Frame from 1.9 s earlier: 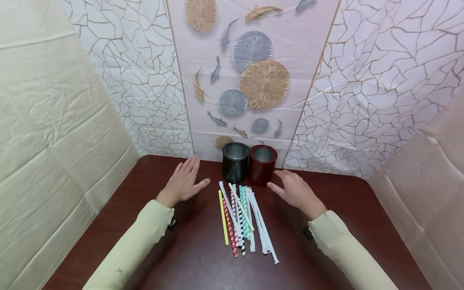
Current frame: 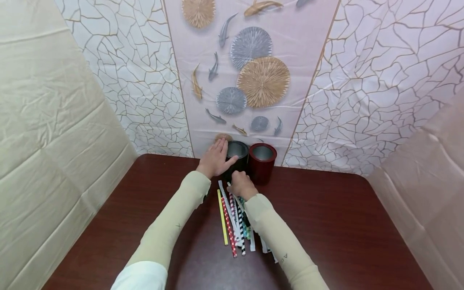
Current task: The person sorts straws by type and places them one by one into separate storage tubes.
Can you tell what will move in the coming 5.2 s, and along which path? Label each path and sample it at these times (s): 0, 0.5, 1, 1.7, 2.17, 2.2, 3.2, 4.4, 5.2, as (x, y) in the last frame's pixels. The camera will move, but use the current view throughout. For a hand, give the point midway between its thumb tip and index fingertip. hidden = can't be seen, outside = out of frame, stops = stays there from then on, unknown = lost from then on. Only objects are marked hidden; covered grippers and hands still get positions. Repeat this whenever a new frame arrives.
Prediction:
white paper-wrapped straw: (241, 206) (243, 207) (253, 202) (263, 165) (253, 136) (252, 134) (236, 150) (239, 154) (239, 154)
right hand: (234, 186) (236, 188) (245, 184) (256, 141) (251, 111) (251, 109) (244, 122) (245, 145) (224, 185)

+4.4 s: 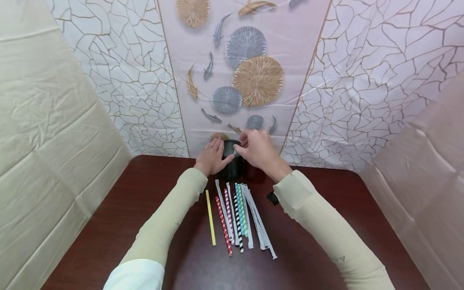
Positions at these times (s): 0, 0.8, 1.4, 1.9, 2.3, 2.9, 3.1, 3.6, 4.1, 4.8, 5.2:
yellow straw: (210, 217) (210, 217) (210, 217) (210, 218) (212, 218) (219, 217) (223, 216) (236, 215) (254, 198) (258, 142) (253, 120)
right hand: (242, 143) (221, 184) (214, 200) (211, 199) (212, 197) (218, 196) (222, 198) (234, 196) (251, 179) (259, 125) (258, 104)

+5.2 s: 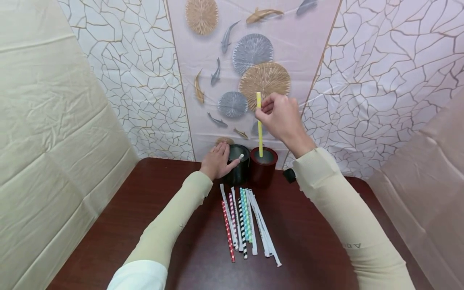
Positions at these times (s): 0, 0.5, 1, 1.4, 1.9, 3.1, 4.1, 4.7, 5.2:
yellow straw: (260, 125) (247, 133) (240, 147) (243, 155) stops
right hand: (264, 109) (256, 114) (247, 127) (251, 127) (258, 132) (235, 186) (228, 211) (225, 207) (229, 204)

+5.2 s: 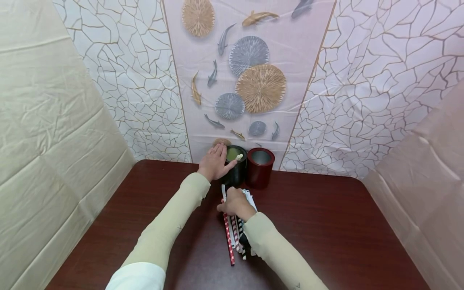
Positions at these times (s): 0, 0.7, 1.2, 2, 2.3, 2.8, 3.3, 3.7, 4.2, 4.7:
red straw with white pattern: (228, 232) (246, 219) (250, 194) (242, 134) (238, 138) (235, 157) stops
right hand: (226, 205) (245, 197) (250, 169) (251, 114) (247, 118) (238, 129) (249, 127) (259, 134) (259, 158) (254, 179)

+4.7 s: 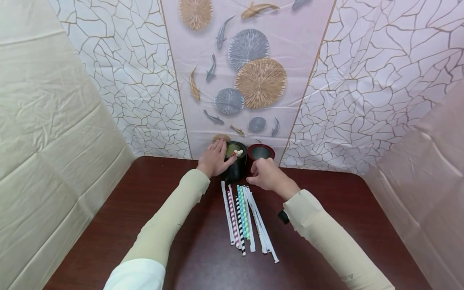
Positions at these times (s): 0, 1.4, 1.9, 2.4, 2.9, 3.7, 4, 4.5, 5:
blue straw with white pattern: (243, 212) (242, 212) (242, 212) (242, 212) (244, 210) (258, 195) (258, 183) (258, 156) (252, 123)
right hand: (254, 176) (239, 188) (239, 187) (239, 186) (243, 185) (256, 170) (256, 158) (258, 129) (257, 97)

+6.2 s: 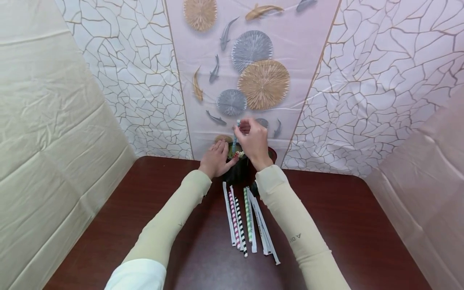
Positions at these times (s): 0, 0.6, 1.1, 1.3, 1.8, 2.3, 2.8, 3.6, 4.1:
right hand: (243, 124) (252, 124) (257, 133) (257, 142) (258, 166) (251, 181) (248, 192) (244, 193) (244, 192)

